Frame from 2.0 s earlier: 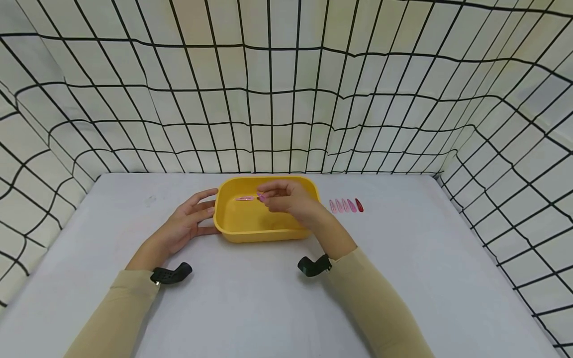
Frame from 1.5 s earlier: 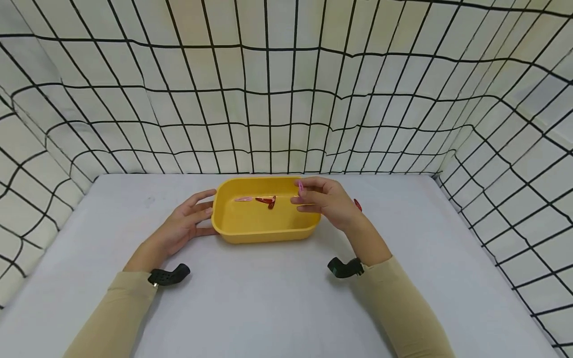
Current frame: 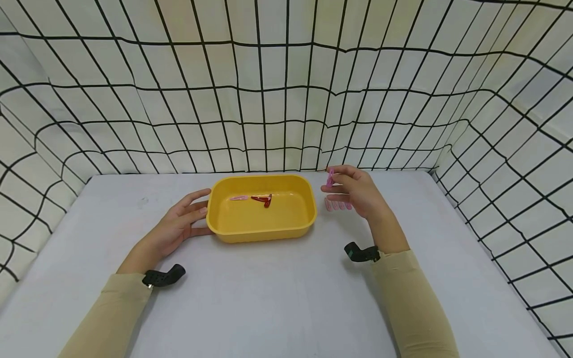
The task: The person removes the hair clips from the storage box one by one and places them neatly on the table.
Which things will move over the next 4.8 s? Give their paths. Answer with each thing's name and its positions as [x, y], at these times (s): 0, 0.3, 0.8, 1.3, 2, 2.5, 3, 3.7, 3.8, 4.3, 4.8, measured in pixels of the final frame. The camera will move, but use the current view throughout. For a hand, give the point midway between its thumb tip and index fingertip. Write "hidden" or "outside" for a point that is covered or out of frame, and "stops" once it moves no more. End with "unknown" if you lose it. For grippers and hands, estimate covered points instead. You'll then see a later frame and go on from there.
pink hair clip: [330, 179] [336, 179] [347, 178] [353, 182] [362, 191] [363, 199] stops
right hand: [318, 174] [323, 172] [333, 173] [340, 176] [349, 186] [351, 194] [351, 196] [333, 182] [325, 182] [284, 183] [250, 193]

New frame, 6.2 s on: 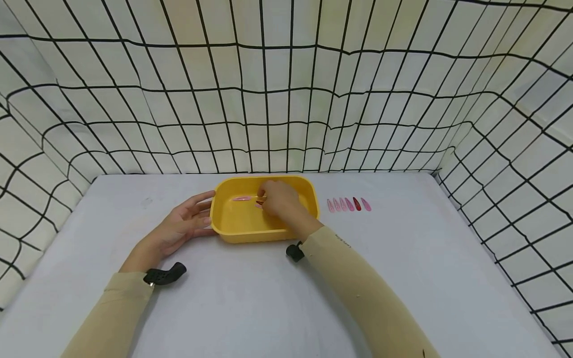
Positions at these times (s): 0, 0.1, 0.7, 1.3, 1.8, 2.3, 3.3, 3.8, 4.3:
dark red hair clip: [261, 202] [262, 198] [264, 194] [295, 186] [320, 187] [339, 184] [368, 183] [375, 188] [375, 198]
right hand: [251, 199] [253, 199] [257, 196] [283, 185] [309, 183] [328, 180] [356, 178] [364, 184] [363, 195]

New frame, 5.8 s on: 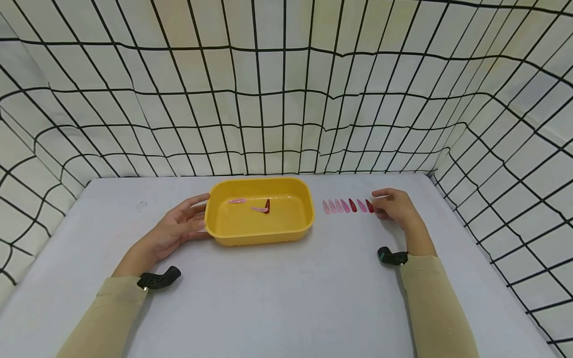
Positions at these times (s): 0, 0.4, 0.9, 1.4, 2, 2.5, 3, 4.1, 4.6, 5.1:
pale pink hair clip: [258, 209] [258, 209] [258, 209] [258, 209] [258, 209] [255, 207] [256, 206] [268, 196] [287, 190] [300, 191]
right hand: [361, 197] [345, 188] [306, 185] [265, 189] [245, 201] [244, 208] [244, 209] [255, 195] [275, 192] [288, 187]

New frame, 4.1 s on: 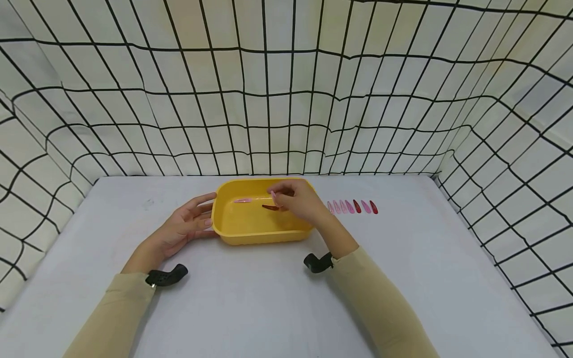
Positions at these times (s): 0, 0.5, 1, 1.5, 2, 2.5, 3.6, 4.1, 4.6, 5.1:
pale pink hair clip: [274, 196] [293, 190] [306, 191] [313, 188] [325, 183] [343, 178] [376, 188] [380, 196] [380, 199] [381, 203]
right hand: [261, 195] [281, 191] [294, 187] [300, 183] [313, 178] [332, 171] [364, 183] [368, 191] [367, 196] [368, 198]

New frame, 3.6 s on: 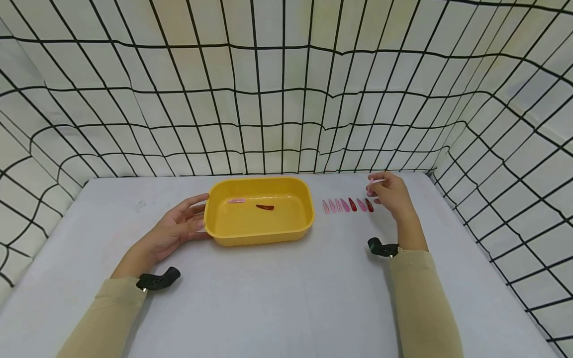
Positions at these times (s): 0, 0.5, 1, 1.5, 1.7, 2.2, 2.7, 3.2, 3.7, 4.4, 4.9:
pale pink hair clip: [371, 186] [375, 194] [375, 197] [376, 201] stops
right hand: [359, 181] [363, 189] [362, 194] [363, 196] [365, 197] [354, 183] [326, 178] [298, 174] [260, 175] [254, 192] [251, 202]

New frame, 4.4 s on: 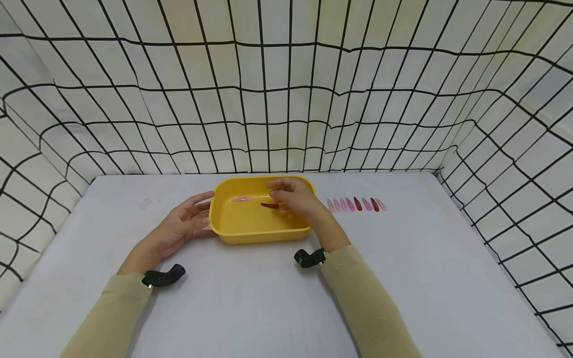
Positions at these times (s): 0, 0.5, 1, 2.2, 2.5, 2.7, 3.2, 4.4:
dark red hair clip: [269, 206] [267, 202] [265, 208] [265, 205] [269, 188] [273, 181] [280, 178] [312, 180]
right hand: [259, 190] [255, 200] [255, 207] [258, 206] [260, 193] [263, 185] [268, 173] [300, 176]

